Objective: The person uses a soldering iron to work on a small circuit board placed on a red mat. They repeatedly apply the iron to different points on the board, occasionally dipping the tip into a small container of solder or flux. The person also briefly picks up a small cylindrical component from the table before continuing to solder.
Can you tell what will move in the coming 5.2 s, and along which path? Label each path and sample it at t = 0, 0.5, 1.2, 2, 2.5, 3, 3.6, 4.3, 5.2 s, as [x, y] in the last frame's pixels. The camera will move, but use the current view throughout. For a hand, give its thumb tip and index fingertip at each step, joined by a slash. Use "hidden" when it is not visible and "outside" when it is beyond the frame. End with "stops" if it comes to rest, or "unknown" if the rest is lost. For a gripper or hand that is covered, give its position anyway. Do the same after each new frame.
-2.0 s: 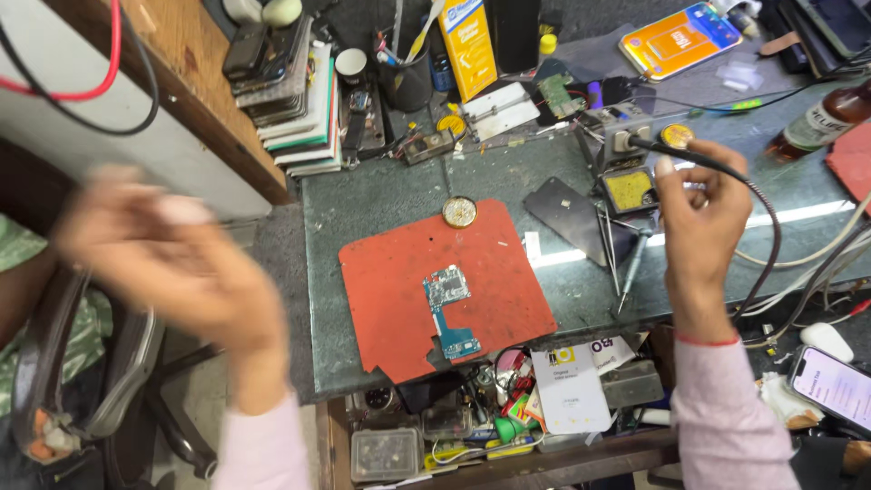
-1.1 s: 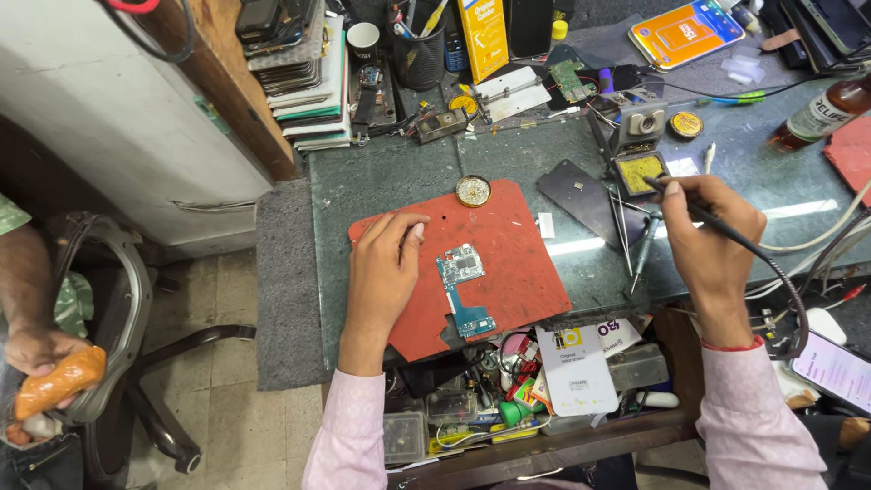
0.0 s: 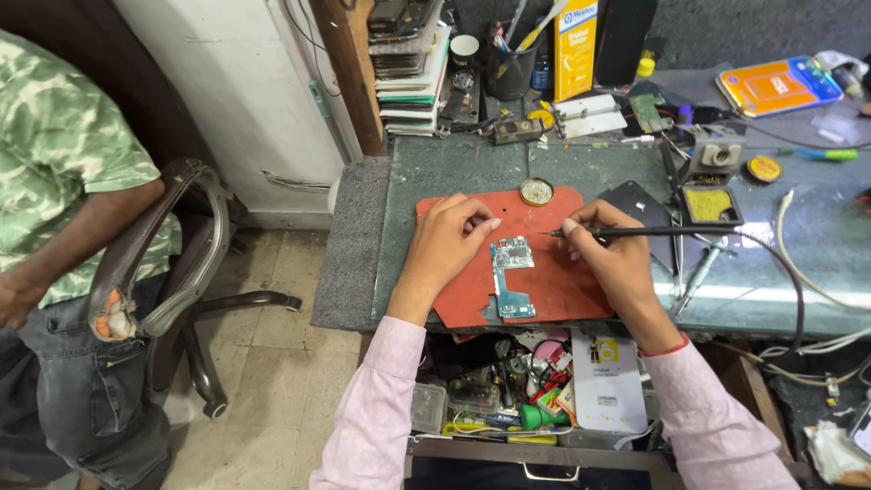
black soldering iron: [619, 233] [616, 234] [606, 237] [602, 247] [589, 253] [587, 256] [589, 259] [587, 256] [607, 260]
left hand: [495, 223]/[487, 221] [508, 240]/[480, 219] [500, 244]/[475, 213] [504, 235]/[475, 209] stops
right hand: [568, 224]/[567, 230] [558, 232]/[555, 227] [553, 238]/[553, 239] [551, 242]/[554, 236] [543, 245]/[549, 236] [539, 247]/[546, 237] [539, 249]/[546, 240] [539, 244]/[546, 240] [554, 243]/[556, 240]

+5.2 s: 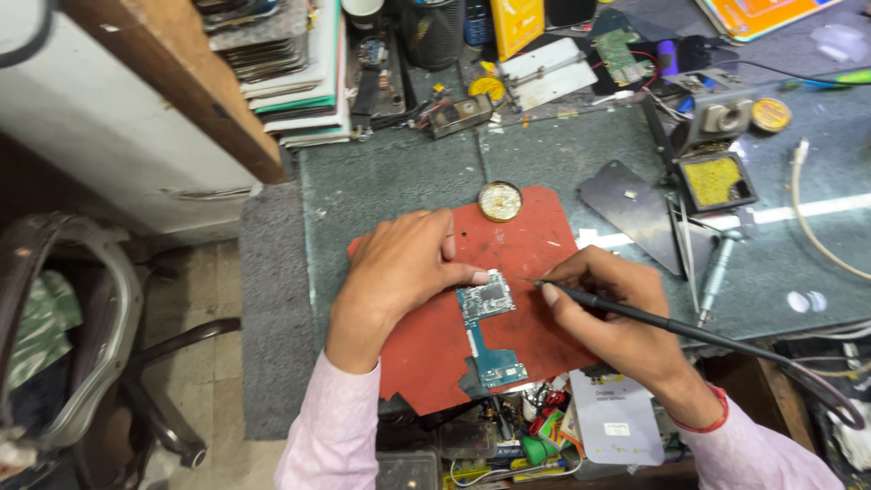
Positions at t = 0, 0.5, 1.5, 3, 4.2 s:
black soldering iron: [626, 312] [615, 308] [617, 320] [616, 335] [620, 348]
right hand: [551, 293]/[554, 285] [551, 291]/[550, 282] [544, 302]/[548, 294] [541, 311]/[546, 299] [545, 319]/[543, 309]

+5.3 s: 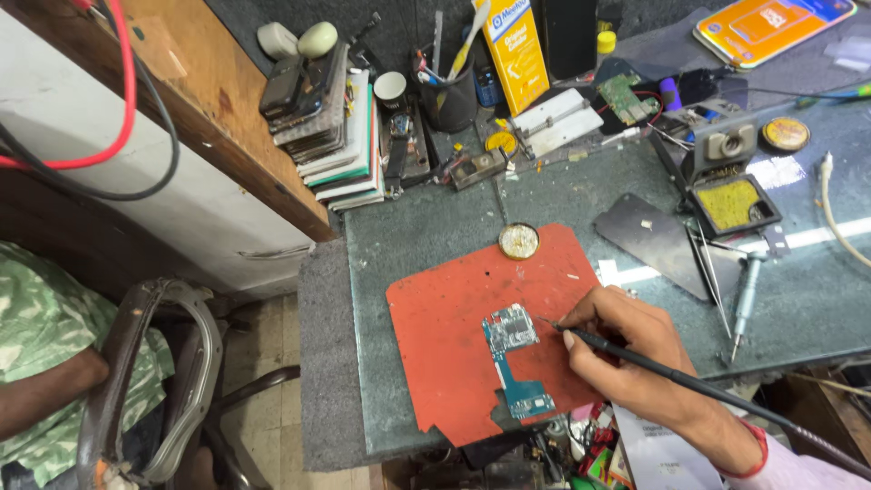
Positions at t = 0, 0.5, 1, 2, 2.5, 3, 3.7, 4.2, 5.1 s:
small cylindrical metal component: [414, 181] [414, 181] [414, 181] [414, 181] [414, 181] [414, 181] [414, 181] [414, 181] [369, 313]
right hand: [571, 341]/[575, 331] [572, 342]/[576, 332] [571, 340]/[574, 330] [577, 329]/[574, 316] stops

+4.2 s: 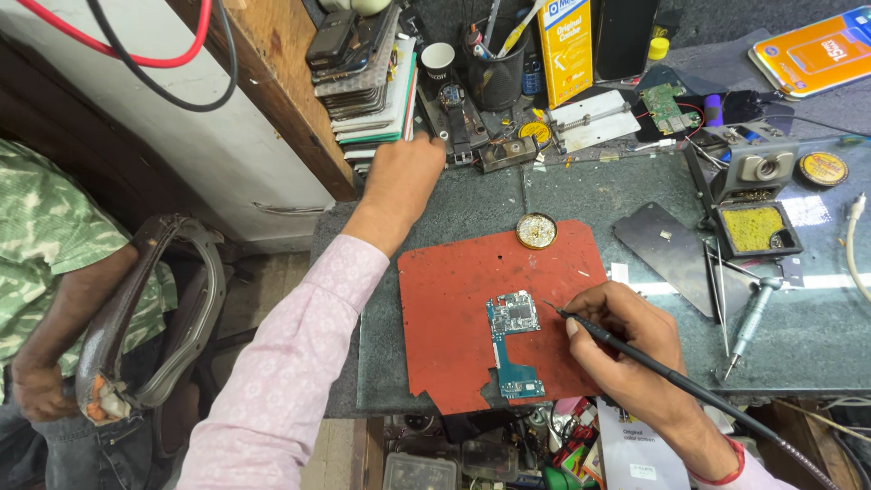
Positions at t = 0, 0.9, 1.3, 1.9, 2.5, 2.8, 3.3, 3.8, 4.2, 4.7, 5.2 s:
black soldering iron: [645, 361] [638, 359] [638, 359] [638, 357] [630, 335] [636, 338] [636, 354] [636, 351] [637, 353] stops
small cylindrical metal component: [444, 135] [379, 279] [383, 277] [383, 277] [383, 277] [383, 277] [383, 277] [383, 277] [392, 286] [444, 275] hidden
left hand: [418, 164]/[426, 151] [378, 288]/[374, 274] [369, 305]/[366, 289] [416, 311]/[408, 294] [402, 303]/[390, 272] [388, 304]/[389, 280] [405, 262]/[404, 252] [383, 256]/[381, 244] [394, 292]/[393, 275] [439, 286]/[442, 268] [426, 133]/[426, 127]

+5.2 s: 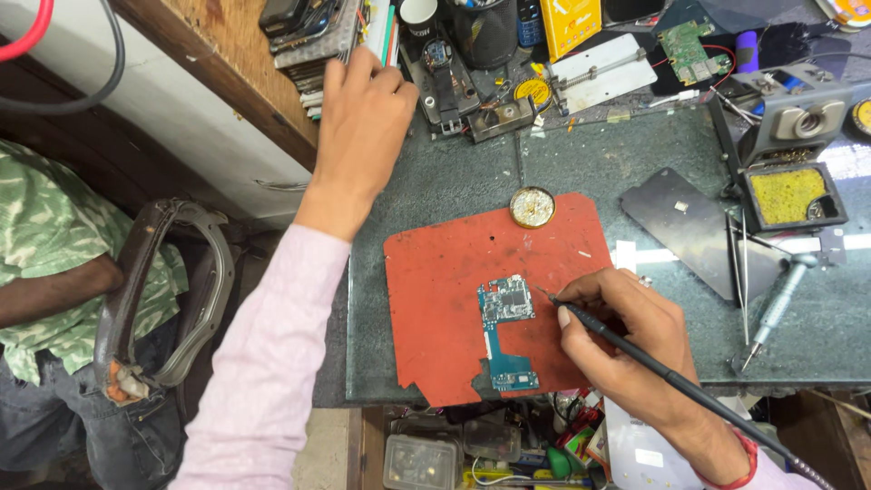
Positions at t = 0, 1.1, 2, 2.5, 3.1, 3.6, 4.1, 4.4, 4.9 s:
black soldering iron: [640, 357] [640, 353] [652, 349] [576, 324] [567, 292] [618, 302] [609, 305] [601, 310] [633, 297]
left hand: [404, 105]/[404, 97] [452, 119]/[452, 106] [494, 254]/[476, 229] [504, 248]/[479, 212] [485, 264]/[473, 223] [488, 267]/[471, 223] [484, 264]/[469, 222] [487, 266]/[469, 224] [493, 314]/[484, 244]
right hand: [568, 316]/[570, 297] [568, 316]/[572, 299] [576, 310]/[576, 303] [520, 326]/[524, 278] [527, 265]/[519, 241] [551, 282]/[539, 275] [535, 284]/[539, 272] [530, 295]/[537, 285] [566, 267]/[569, 268]

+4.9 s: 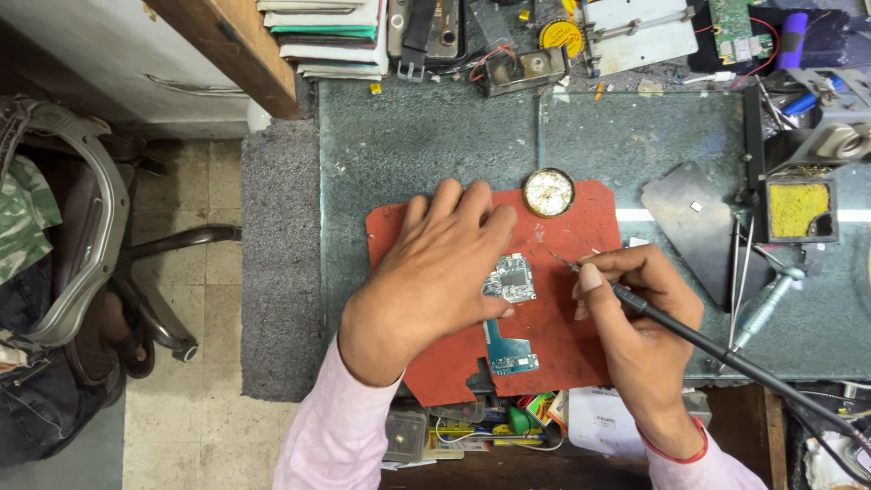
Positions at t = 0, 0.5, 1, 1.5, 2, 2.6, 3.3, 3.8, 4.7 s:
black soldering iron: [659, 317] [697, 320] [677, 323] [632, 338] [612, 331] [611, 335] [607, 333] stops
blue phone circuit board: [508, 306] [483, 306] [508, 293] [489, 284] stops
left hand: [499, 312]/[498, 235] [482, 289]/[518, 250] [506, 302]/[515, 254] [476, 304]/[485, 233] [477, 274]/[476, 233] [476, 274]/[474, 232] [481, 277]/[486, 231] unknown
right hand: [589, 274]/[590, 274] [627, 272]/[626, 272] [599, 290]/[597, 292] [549, 308]/[551, 291] [528, 303]/[532, 295] stops

